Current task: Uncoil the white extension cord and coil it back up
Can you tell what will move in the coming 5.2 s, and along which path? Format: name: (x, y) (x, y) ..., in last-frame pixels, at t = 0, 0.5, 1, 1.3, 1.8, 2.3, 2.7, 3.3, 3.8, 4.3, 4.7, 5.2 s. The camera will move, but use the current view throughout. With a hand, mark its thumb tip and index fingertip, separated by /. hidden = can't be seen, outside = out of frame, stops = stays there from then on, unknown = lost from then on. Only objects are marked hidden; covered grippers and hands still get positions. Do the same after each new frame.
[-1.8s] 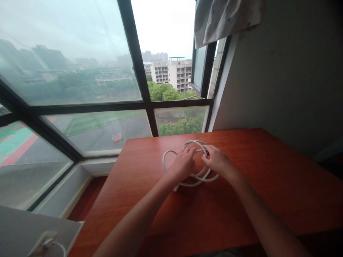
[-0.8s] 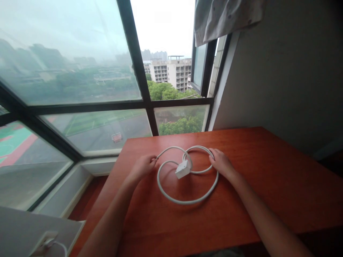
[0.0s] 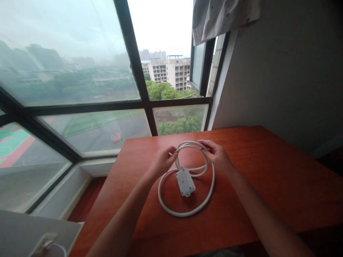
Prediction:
white extension cord: (185, 178) (183, 181) (185, 179) (184, 179) (185, 177) (186, 178) (186, 177) (179, 171) stops
left hand: (179, 154)/(179, 156) (176, 154)/(181, 159) (174, 161)/(176, 163) (172, 160)/(176, 163) (168, 166)/(168, 162) (178, 167)/(170, 164) (180, 165)/(179, 165) (168, 158)/(168, 160) (174, 158)/(175, 159) (173, 161)/(175, 154) (172, 160)/(175, 153) (168, 164)/(173, 148)
right hand: (202, 149)/(198, 142) (192, 172)/(183, 161) (195, 163)/(188, 157) (186, 155)/(182, 156) (211, 150)/(205, 148) (213, 154)/(208, 153) (213, 155)/(208, 155) (206, 165)/(199, 160) (190, 163)/(187, 163) (187, 163)/(190, 165) (182, 162)/(183, 163) (173, 157)/(174, 156)

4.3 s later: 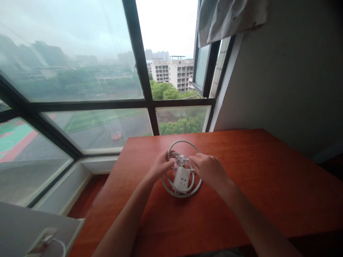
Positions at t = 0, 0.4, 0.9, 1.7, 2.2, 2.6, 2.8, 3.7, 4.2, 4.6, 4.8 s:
white extension cord: (182, 171) (182, 171) (182, 170) (183, 168) (187, 170) (187, 167) (189, 164) (193, 165) (188, 166) (184, 161) (183, 159)
left hand: (175, 161)/(177, 153) (174, 160)/(177, 153) (170, 163)/(176, 148) (167, 161)/(173, 149) (177, 165)/(178, 153) (175, 165)/(178, 157) (173, 166)/(180, 161) (176, 171)/(186, 156) (161, 166)/(170, 156) (146, 155)/(149, 151) (144, 152)/(146, 146)
right hand: (190, 163)/(192, 165) (185, 162)/(185, 163) (175, 156)/(176, 156) (186, 179)/(186, 166) (200, 177)/(204, 169) (198, 175)/(205, 160) (204, 168)/(210, 157) (204, 167)/(206, 158) (214, 174)/(213, 157) (222, 175)/(216, 162) (220, 174)/(213, 161)

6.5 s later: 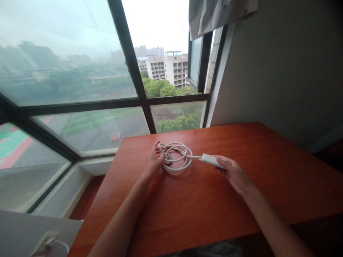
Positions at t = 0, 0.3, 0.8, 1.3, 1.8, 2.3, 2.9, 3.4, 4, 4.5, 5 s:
white extension cord: (181, 157) (185, 159) (183, 162) (182, 161) (183, 163) (182, 163) (182, 167) (181, 168) (178, 168) (178, 168) (177, 154)
left hand: (165, 152)/(161, 142) (168, 156)/(171, 147) (170, 159)/(172, 147) (172, 160)/(175, 146) (173, 162)/(178, 147) (171, 162)/(174, 146) (175, 163)/(177, 147) (171, 166)/(173, 148) (163, 158)/(163, 150) (164, 155)/(166, 158) (171, 156)/(167, 141)
right hand: (217, 160)/(212, 157) (208, 147)/(211, 137) (175, 158)/(175, 144) (184, 151)/(182, 146) (182, 153)/(181, 146) (178, 153)/(181, 145) (183, 160)/(177, 151) (178, 161)/(177, 152) (199, 152)/(198, 157) (192, 159)/(196, 169) (186, 158)/(187, 156)

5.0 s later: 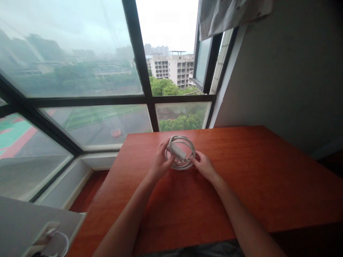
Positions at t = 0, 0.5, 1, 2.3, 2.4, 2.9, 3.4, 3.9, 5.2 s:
white extension cord: (181, 153) (175, 151) (176, 152) (180, 161) (178, 160) (178, 163) (175, 161) (174, 159) (181, 160)
left hand: (175, 154)/(172, 139) (170, 150)/(162, 140) (170, 151)/(164, 141) (175, 154)/(174, 151) (172, 153)/(171, 146) (174, 155)/(173, 155) (173, 155)/(171, 146) (172, 154)/(170, 146) (176, 158)/(179, 143)
right hand: (190, 157)/(190, 155) (183, 161)/(187, 154) (183, 160)/(188, 148) (182, 154)/(179, 143) (182, 154)/(178, 143) (178, 155)/(181, 147) (177, 154)/(178, 146) (178, 161)/(178, 143) unknown

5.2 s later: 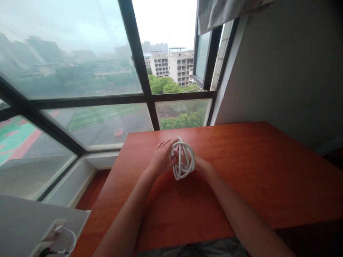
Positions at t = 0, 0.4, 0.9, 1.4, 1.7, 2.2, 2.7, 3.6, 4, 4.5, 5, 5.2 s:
white extension cord: (182, 158) (179, 155) (165, 155) (165, 154) (167, 154) (169, 156) (165, 155) (172, 159) (174, 161) (172, 158) stops
left hand: (177, 156)/(179, 141) (173, 152)/(171, 137) (158, 149)/(161, 148) (162, 149)/(162, 148) (162, 150)/(164, 149) (166, 155)/(169, 152) (163, 150)/(170, 152) (161, 156)/(164, 153) (159, 156)/(162, 154) (155, 150)/(154, 151) (149, 163)/(145, 157) (143, 173)/(145, 159)

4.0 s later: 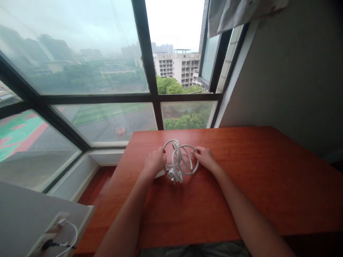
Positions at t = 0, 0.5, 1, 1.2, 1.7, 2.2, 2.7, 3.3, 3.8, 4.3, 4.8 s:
white extension cord: (178, 161) (175, 158) (173, 158) (173, 158) (175, 151) (178, 150) (180, 154) (175, 160) (172, 158) stops
left hand: (163, 155)/(166, 154) (159, 149)/(158, 150) (153, 162)/(149, 155) (147, 172)/(149, 158) (147, 151)/(146, 139) (152, 143)/(156, 137) (180, 153)/(174, 137) (178, 166)/(179, 153) (174, 156)/(173, 141) (170, 150)/(172, 140) (158, 151)/(163, 144)
right hand: (192, 152)/(195, 157) (195, 154)/(195, 156) (194, 154)/(194, 156) (194, 154)/(194, 156) (195, 152)/(195, 154) (200, 139)/(192, 147) (183, 144)/(184, 144) (181, 147)/(180, 147) (179, 157)/(178, 143) (173, 160)/(172, 145) (178, 153)/(178, 144)

